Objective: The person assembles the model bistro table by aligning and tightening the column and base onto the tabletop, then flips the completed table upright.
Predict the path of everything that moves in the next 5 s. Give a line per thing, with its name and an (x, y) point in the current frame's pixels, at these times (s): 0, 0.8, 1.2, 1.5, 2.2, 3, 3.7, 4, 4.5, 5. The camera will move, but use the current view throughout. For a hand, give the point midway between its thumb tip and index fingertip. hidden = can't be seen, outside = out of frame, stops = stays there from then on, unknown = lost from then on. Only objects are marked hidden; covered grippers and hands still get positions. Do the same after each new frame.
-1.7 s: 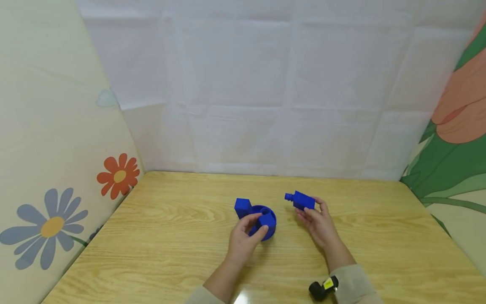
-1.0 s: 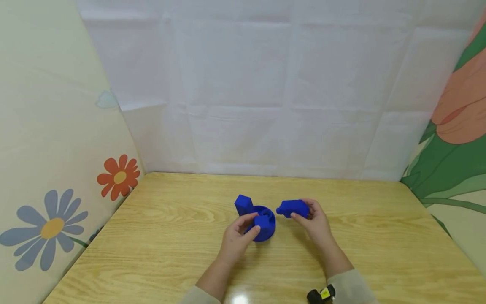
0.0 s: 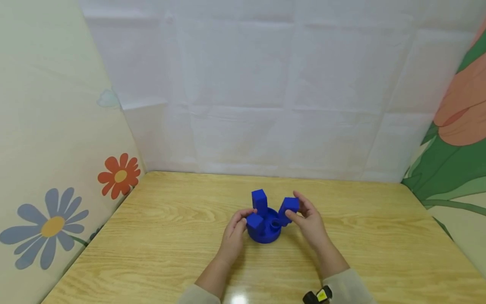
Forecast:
blue square leg with threaded tip: (287, 211) (279, 212) (278, 214) (279, 215) (278, 217) (277, 221) (272, 219) (272, 218) (271, 216) (273, 214)
right hand: (274, 200) (264, 203) (263, 206) (263, 207) (265, 209) (265, 214) (257, 213) (254, 210) (256, 207) (257, 206)

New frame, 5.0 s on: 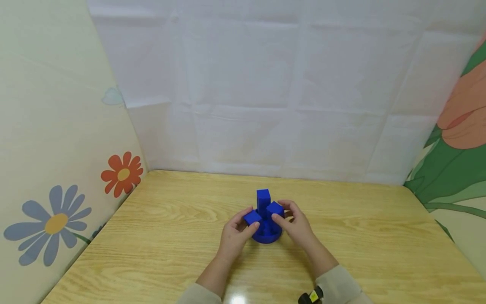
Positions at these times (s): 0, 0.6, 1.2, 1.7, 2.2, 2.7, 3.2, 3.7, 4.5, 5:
blue square leg with threaded tip: (275, 215) (276, 214) (279, 214) (281, 215) (281, 218) (282, 219) (282, 219) (282, 220) (283, 220) (288, 217)
right hand: (259, 207) (260, 205) (266, 206) (266, 207) (270, 211) (268, 212) (266, 211) (267, 211) (266, 213) (273, 209)

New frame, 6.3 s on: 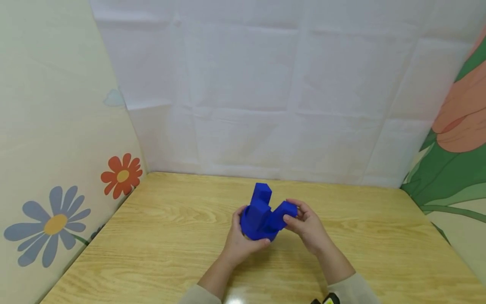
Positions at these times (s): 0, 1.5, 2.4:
blue round model table with legs: (260, 223) (270, 218) (273, 220)
blue square leg with threaded tip: (283, 215) (285, 235) (285, 240)
left hand: (243, 220) (257, 212) (251, 215)
right hand: (269, 208) (257, 206) (264, 214)

